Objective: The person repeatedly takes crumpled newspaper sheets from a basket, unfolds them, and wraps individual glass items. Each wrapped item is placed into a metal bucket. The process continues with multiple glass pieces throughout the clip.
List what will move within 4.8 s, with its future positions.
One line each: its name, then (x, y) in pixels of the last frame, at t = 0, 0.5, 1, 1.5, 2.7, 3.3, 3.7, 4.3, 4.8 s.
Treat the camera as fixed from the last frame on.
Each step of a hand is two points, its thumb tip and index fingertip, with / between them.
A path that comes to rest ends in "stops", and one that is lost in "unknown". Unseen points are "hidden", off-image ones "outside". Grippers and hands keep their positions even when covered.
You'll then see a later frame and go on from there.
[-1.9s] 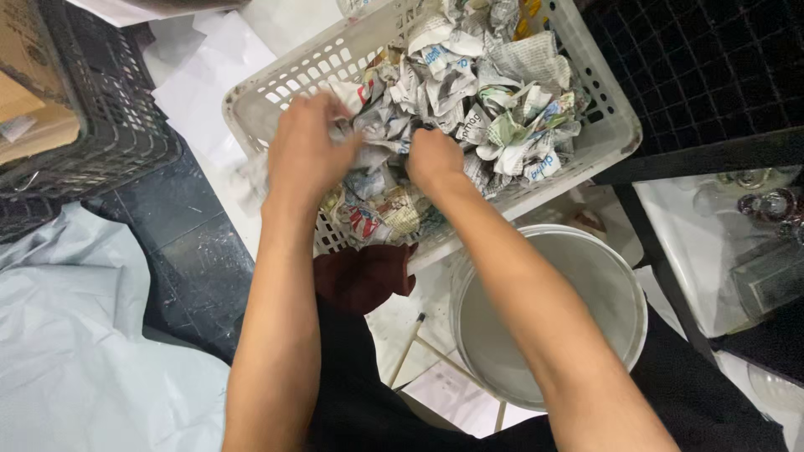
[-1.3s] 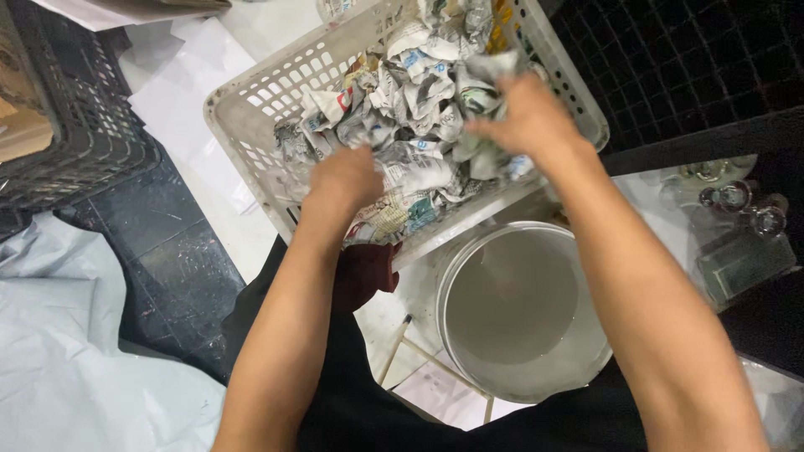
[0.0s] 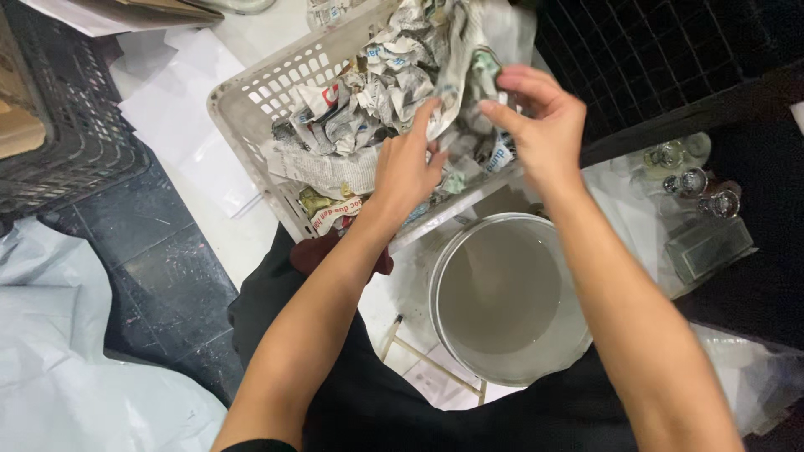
large newspaper sheet with green photo: (477, 73) (517, 96) (483, 121) (388, 114) (449, 97) (472, 110) (466, 138) (457, 134) (460, 146)
left hand: (446, 156)/(433, 91) (404, 176)/(407, 124) (418, 145)/(424, 96) (291, 84)/(309, 72) (229, 37)/(272, 27) (365, 125)/(361, 94) (368, 230)/(386, 127) (421, 297)/(425, 290) (430, 312)/(439, 307)
right hand: (486, 109)/(499, 84) (589, 123)/(600, 78) (541, 157)/(545, 119) (521, 169)/(503, 162) (639, 185)/(644, 170) (555, 273)/(571, 267) (550, 272)/(535, 251) (603, 261)/(615, 251) unknown

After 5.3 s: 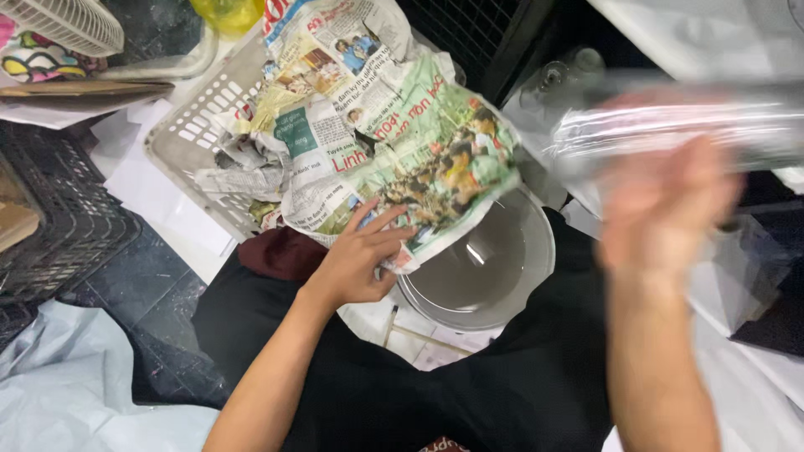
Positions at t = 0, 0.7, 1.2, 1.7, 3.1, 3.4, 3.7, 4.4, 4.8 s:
large newspaper sheet with green photo: (383, 138) (376, 128) (382, 135) (371, 126) (396, 131) (395, 130) (388, 136) (372, 144) (362, 149)
tall clear glass vase: (678, 126) (463, 213) (463, 217) (459, 219) (440, 233) (442, 226) (445, 233) (436, 233) (423, 217)
left hand: (390, 271)/(401, 258) (390, 273)/(397, 262) (404, 268)/(411, 263) (410, 235)/(376, 218) (429, 269)/(396, 238) (401, 254)/(375, 230) (381, 239)/(378, 230) (403, 252)/(398, 230) (386, 239)/(394, 228)
right hand: (692, 153)/(651, 125) (482, 203)/(455, 195) (481, 193)/(454, 201) (465, 201)/(441, 207) (443, 217)/(440, 209) (447, 217)/(451, 205) (464, 210)/(458, 200) (444, 225)/(444, 212) (521, 207)/(534, 180)

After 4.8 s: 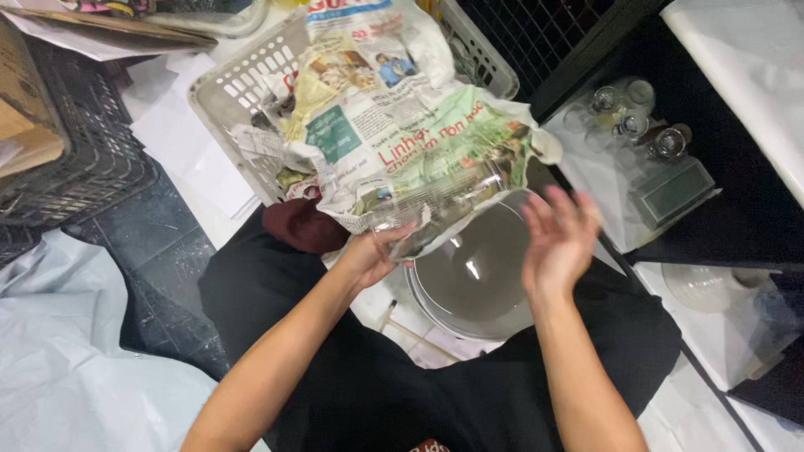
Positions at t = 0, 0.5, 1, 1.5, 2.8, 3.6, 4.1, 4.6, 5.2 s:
large newspaper sheet with green photo: (396, 132) (432, 148) (432, 156) (427, 168) (418, 179) (427, 195) (438, 189) (436, 196) (450, 208)
tall clear glass vase: (446, 210) (447, 237) hidden hidden hidden hidden hidden hidden hidden
left hand: (407, 227)/(415, 217) (416, 243)/(428, 232) (413, 246)/(408, 206) (419, 255)/(406, 203) (399, 222)/(408, 212) (413, 266)/(416, 216) (403, 241)/(407, 203) (396, 226)/(404, 200) (390, 236)/(402, 204)
right hand: (552, 215)/(568, 189) (478, 257)/(485, 211) (490, 212)/(480, 206) (478, 216)/(471, 211) (443, 276)/(450, 215) (466, 260)/(474, 206) (472, 232)/(466, 209) (447, 283)/(455, 224) (478, 260)/(465, 223)

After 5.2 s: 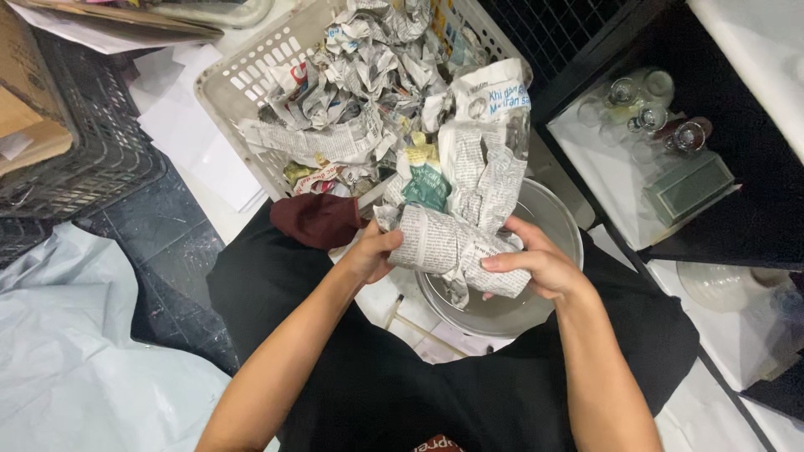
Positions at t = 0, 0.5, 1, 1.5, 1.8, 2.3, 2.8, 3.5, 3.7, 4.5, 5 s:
large newspaper sheet with green photo: (462, 207) (446, 201) (458, 198) (459, 211) (448, 218) (452, 233) (470, 236) (446, 238) (457, 232) (428, 223) (432, 240)
left hand: (400, 234)/(413, 201) (404, 227)/(411, 182) (411, 214)/(418, 199) (409, 216)/(429, 209) (415, 248)/(428, 199) (419, 254)/(437, 230) (414, 239)/(440, 213) (396, 199)/(430, 205) (389, 201)/(426, 197) (441, 220)/(430, 192) (425, 211)/(427, 181)
right hand: (491, 263)/(477, 222) (476, 266)/(469, 218) (441, 291)/(477, 233) (452, 271)/(468, 224) (463, 279)/(471, 237) (485, 279)/(478, 202) (502, 238)/(504, 203) (475, 286)/(469, 236) (484, 265)/(490, 227) (412, 279)/(467, 204) (440, 256)/(436, 246)

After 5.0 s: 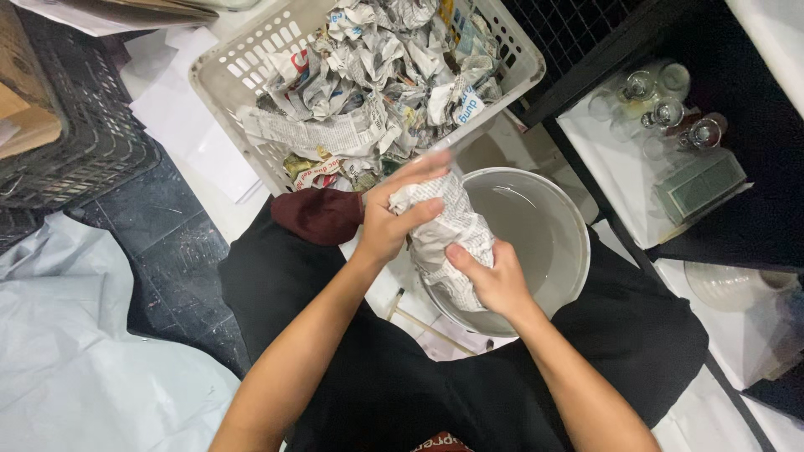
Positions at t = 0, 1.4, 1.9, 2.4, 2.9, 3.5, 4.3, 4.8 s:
large newspaper sheet with green photo: (446, 236) (424, 226) (352, 95) (361, 166) (368, 174) (353, 156) stops
crumpled newspaper with blue lettering: (457, 103) (457, 103) (457, 103) (457, 103) (440, 106) (411, 115) (408, 139) (408, 139)
small newspaper piece with red masthead: hidden hidden hidden outside outside outside outside (443, 13)
left hand: (438, 205)/(440, 173) (407, 177)/(410, 189) (361, 136)/(345, 60) (356, 202)/(346, 147) (379, 193)/(358, 155) (372, 126)/(371, 93) (379, 138)/(347, 108) (376, 127)/(349, 102)
right hand: (451, 250)/(446, 238) (430, 258)/(447, 204) (387, 150)/(389, 63) (383, 189)/(356, 139) (457, 115)/(449, 92) (443, 124)/(433, 83) (424, 17)/(440, 18) (455, 27)/(459, 13)

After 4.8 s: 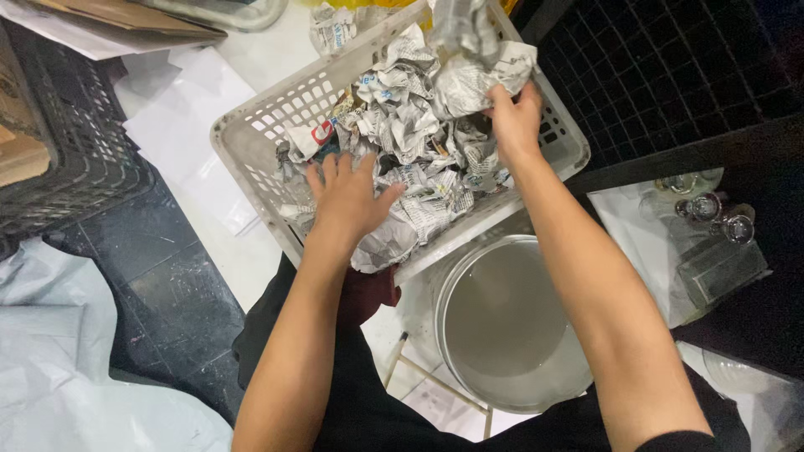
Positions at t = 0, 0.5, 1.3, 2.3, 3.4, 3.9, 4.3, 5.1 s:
small newspaper piece with red masthead: (485, 78) (485, 95) (458, 46) (552, 275) (562, 300) (558, 245) (549, 227) (552, 225)
left hand: (399, 188)/(372, 154) (404, 188)/(375, 150) (404, 182)/(380, 139) (502, 229)/(507, 221) (487, 268)/(505, 245) (509, 261)/(512, 188) (494, 266)/(516, 229) (492, 264)/(519, 225)
right hand: (492, 87)/(497, 71) (481, 107)/(492, 98) (457, 77)/(470, 55) (555, 288)/(575, 257) (611, 263)/(572, 253) (567, 263)/(584, 222) (569, 240)/(602, 215) (646, 181)/(663, 180)

